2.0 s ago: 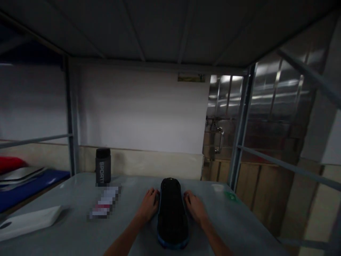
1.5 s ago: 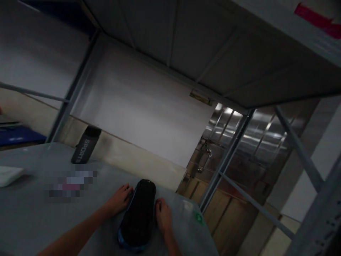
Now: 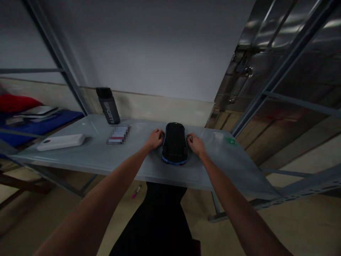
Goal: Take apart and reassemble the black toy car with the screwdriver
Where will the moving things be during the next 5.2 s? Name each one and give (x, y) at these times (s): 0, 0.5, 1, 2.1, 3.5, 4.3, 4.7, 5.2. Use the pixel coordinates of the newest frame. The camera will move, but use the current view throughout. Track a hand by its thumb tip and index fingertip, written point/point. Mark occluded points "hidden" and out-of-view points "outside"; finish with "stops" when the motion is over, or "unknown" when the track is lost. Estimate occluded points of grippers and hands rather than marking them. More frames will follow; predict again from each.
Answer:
left hand: (166, 137)/(165, 134) (160, 138)/(163, 136) (160, 132)/(164, 129) (167, 131)/(168, 126) stops

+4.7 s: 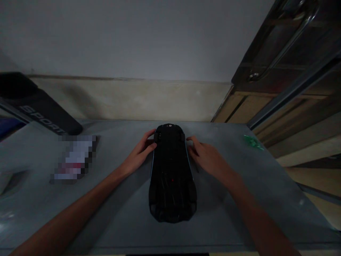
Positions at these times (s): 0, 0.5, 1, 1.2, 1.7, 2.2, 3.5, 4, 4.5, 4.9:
red-handled screwdriver: (192, 151) (193, 148) (193, 144) (192, 139) (193, 137) (202, 132) (194, 142) (190, 141) stops
right hand: (189, 148)/(186, 141) (190, 152)/(185, 145) (190, 143)/(189, 140) (188, 141)/(190, 138) (189, 140)/(192, 134) (197, 134)/(203, 127) (191, 145)/(191, 138) (186, 144)/(187, 138) (186, 145)/(187, 135) (187, 146)/(185, 135)

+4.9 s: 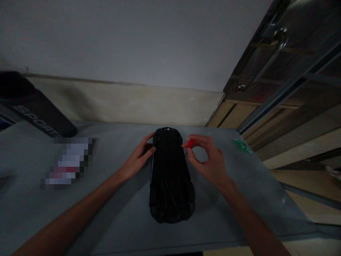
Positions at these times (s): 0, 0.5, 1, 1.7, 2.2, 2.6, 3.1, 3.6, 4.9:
red-handled screwdriver: (190, 144) (191, 143) (194, 146) (197, 146) (197, 146) (199, 148) (199, 145) (197, 147) (194, 149)
right hand: (186, 149)/(185, 138) (187, 149)/(184, 137) (189, 149)/(184, 137) (191, 147)/(184, 138) (191, 146)/(184, 139) (192, 146)/(184, 139) (193, 144)/(188, 137) (191, 147)/(184, 138) (188, 149)/(179, 144)

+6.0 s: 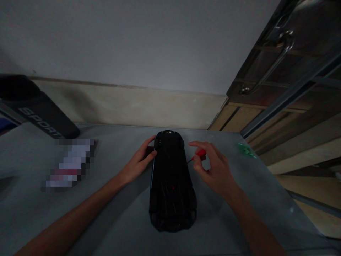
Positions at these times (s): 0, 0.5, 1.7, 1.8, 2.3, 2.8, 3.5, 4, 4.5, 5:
red-handled screwdriver: (200, 154) (201, 155) (200, 154) (203, 154) (202, 154) (200, 151) (161, 149) (159, 149) (153, 151) (157, 151)
left hand: (157, 151)/(157, 136) (157, 151)/(157, 136) (157, 151)/(158, 137) (157, 151)/(157, 137) (156, 151)/(157, 136) (157, 151)/(159, 136) (158, 151)/(159, 136) (158, 151)/(160, 137) (157, 151)/(158, 149) (157, 152)/(160, 145)
right hand: (195, 153)/(185, 147) (194, 153)/(184, 149) (195, 153)/(186, 148) (195, 152)/(187, 149) (195, 152)/(186, 148) (196, 153)/(188, 150) (151, 154)/(155, 157) (149, 152)/(153, 153) (148, 154)/(146, 157) (150, 154)/(148, 155)

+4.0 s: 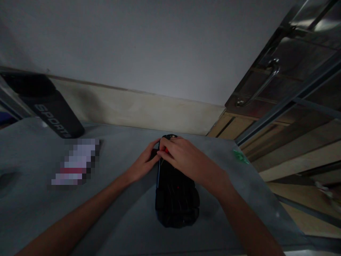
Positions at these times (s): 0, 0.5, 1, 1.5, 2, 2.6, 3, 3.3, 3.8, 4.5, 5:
left hand: (163, 153)/(164, 140) (162, 153)/(162, 151) (162, 154)/(164, 147) (163, 153)/(165, 146) (163, 154)/(165, 146) (162, 153)/(165, 143) (162, 155)/(164, 143) (162, 154)/(164, 143) (163, 153)/(165, 145) stops
right hand: (157, 153)/(160, 154) (156, 155)/(155, 157) (158, 155)/(156, 156) (155, 149)/(154, 151) (155, 155)/(150, 152) (157, 153)/(152, 151) (154, 153)/(151, 147) (155, 153)/(151, 147) (157, 151)/(155, 149) (158, 153)/(154, 151) (157, 153)/(154, 152)

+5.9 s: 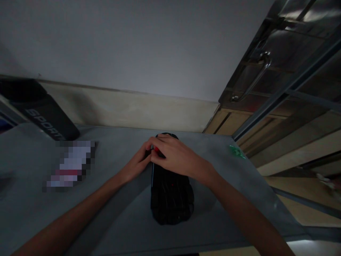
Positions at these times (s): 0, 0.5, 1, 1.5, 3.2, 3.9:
red-handled screwdriver: (156, 150) (158, 150) (156, 151) (158, 154) (189, 156) hidden
left hand: (156, 152)/(159, 147) (157, 152)/(159, 144) (156, 152)/(158, 147) (156, 152)/(159, 144) (157, 153)/(158, 138) (158, 155)/(159, 137)
right hand: (150, 151)/(149, 153) (151, 152)/(148, 152) (150, 151)/(149, 151) (152, 152)/(149, 148) (186, 147)/(182, 147) unknown

